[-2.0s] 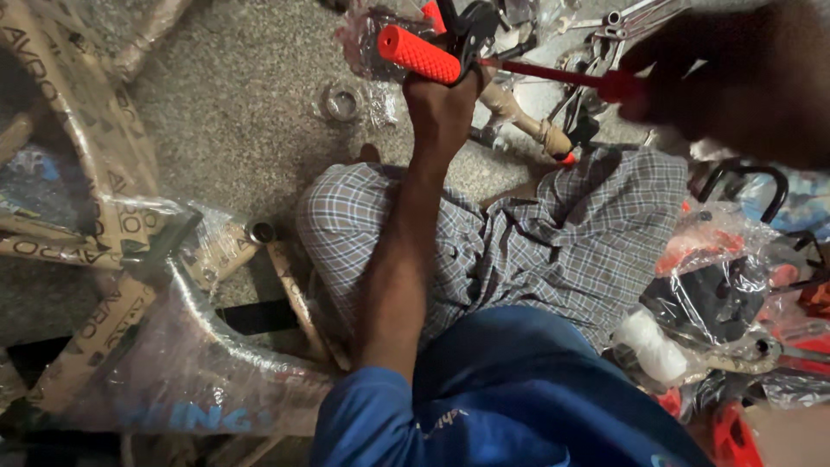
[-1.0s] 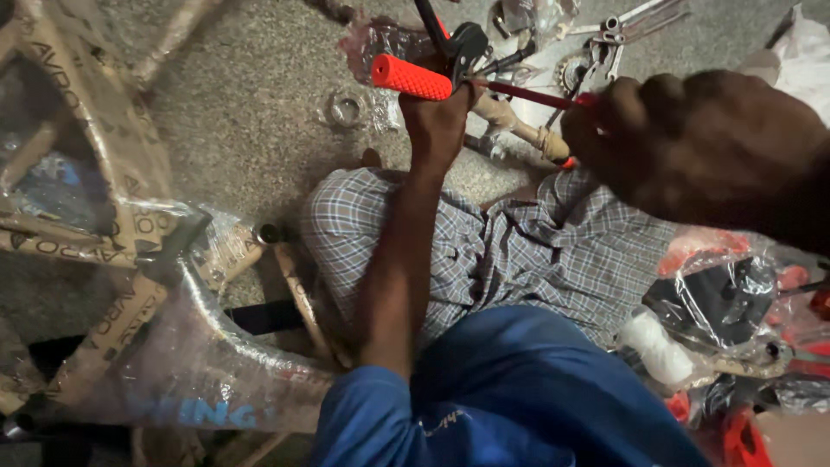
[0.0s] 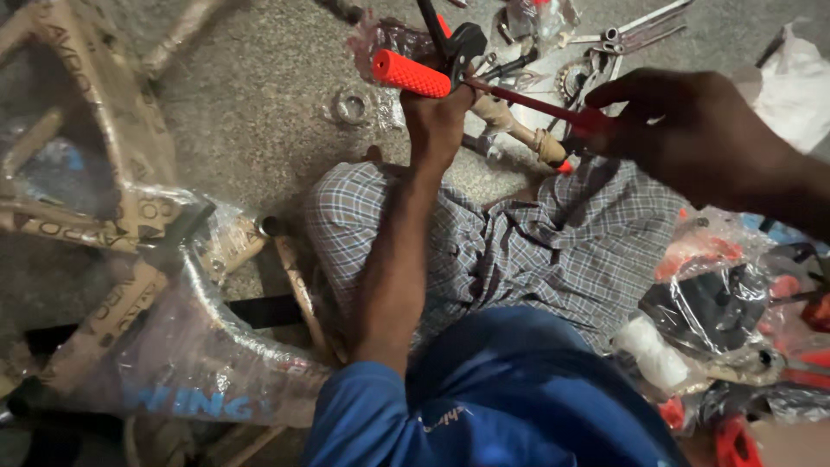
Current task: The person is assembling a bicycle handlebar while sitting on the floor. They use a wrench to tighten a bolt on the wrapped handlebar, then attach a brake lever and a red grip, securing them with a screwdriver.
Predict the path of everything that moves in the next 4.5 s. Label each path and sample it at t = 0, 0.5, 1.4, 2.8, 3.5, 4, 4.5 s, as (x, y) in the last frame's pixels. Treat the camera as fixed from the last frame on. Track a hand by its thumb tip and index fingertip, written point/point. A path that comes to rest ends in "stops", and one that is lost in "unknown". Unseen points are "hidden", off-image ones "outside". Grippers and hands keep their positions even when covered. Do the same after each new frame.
wrapped handlebar with red grips and brake levers: (492, 112) (485, 109) (486, 107) (469, 128) (428, 127) stops
red screwdriver: (563, 114) (550, 115) (551, 130) (477, 107) (483, 79) (588, 128) (605, 184)
left hand: (472, 81)/(465, 58) (469, 78)/(460, 61) (464, 81)/(462, 59) (447, 149)/(432, 143) (485, 156)/(480, 149) (526, 138)/(501, 154) (511, 125)/(504, 132)
right hand: (586, 143)/(585, 104) (609, 140)/(566, 108) (599, 165)/(579, 140) (482, 139)/(485, 128) (475, 118)/(472, 99) (566, 166)/(581, 132) (615, 216)/(620, 190)

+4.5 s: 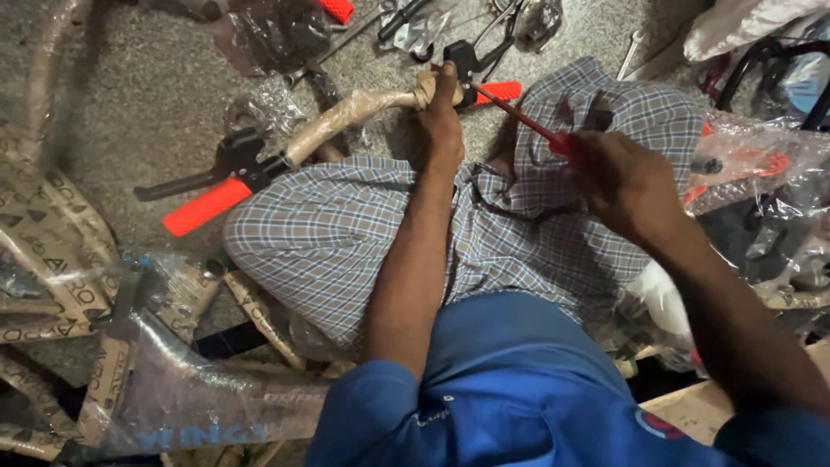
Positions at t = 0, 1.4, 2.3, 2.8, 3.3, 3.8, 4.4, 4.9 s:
wrapped handlebar with red grips and brake levers: (358, 104) (361, 94) (370, 102) (367, 92) (344, 85) (357, 49) (325, 98) (336, 42)
red screwdriver: (550, 136) (542, 76) (554, 68) (595, 74) (485, 77) (487, 75) (489, 67) (500, 57)
left hand: (447, 72)/(448, 79) (454, 72)/(449, 84) (458, 64)/(457, 84) (458, 76)/(458, 81) (448, 60)/(445, 85) (476, 73)/(465, 65) (442, 64)/(434, 82) (445, 60)/(438, 52)
right hand: (568, 173)/(569, 141) (565, 107)/(565, 77) (576, 82)/(580, 37) (604, 107)/(604, 74) (500, 122)/(512, 96) (496, 127)/(499, 94) (488, 111)/(502, 93) (483, 110)/(492, 82)

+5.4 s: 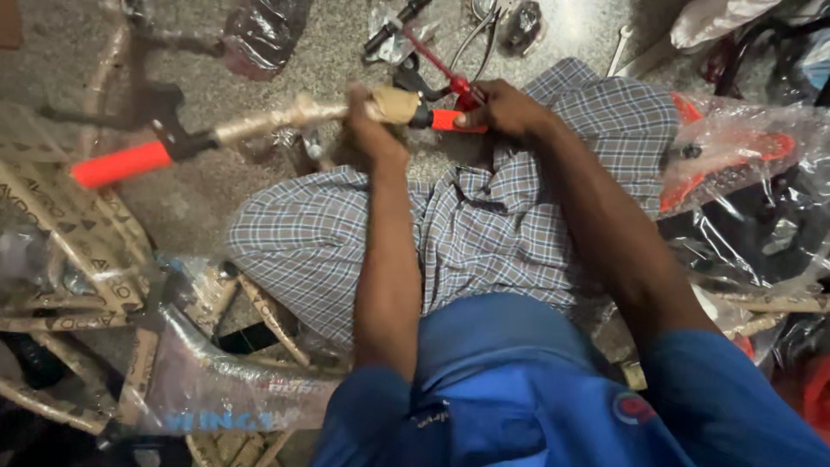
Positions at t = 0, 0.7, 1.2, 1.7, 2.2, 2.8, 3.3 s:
wrapped handlebar with red grips and brake levers: (303, 112) (329, 110) (331, 103) (333, 123) (342, 102) (353, 98) (363, 98)
red screwdriver: (450, 75) (421, 72) (429, 67) (481, 71) (522, 154) (510, 144) (513, 142)
left hand: (361, 88)/(373, 93) (366, 87)/(370, 88) (416, 128)/(412, 119) (454, 131)/(436, 123) (460, 132)/(445, 127) (465, 131)/(449, 131) (469, 129)/(453, 127)
right hand: (461, 128)/(462, 114) (421, 115)/(420, 97) (429, 113)/(432, 98) (471, 117)/(478, 78) (546, 184)/(537, 150) (559, 174)/(517, 150) (532, 154)/(536, 137)

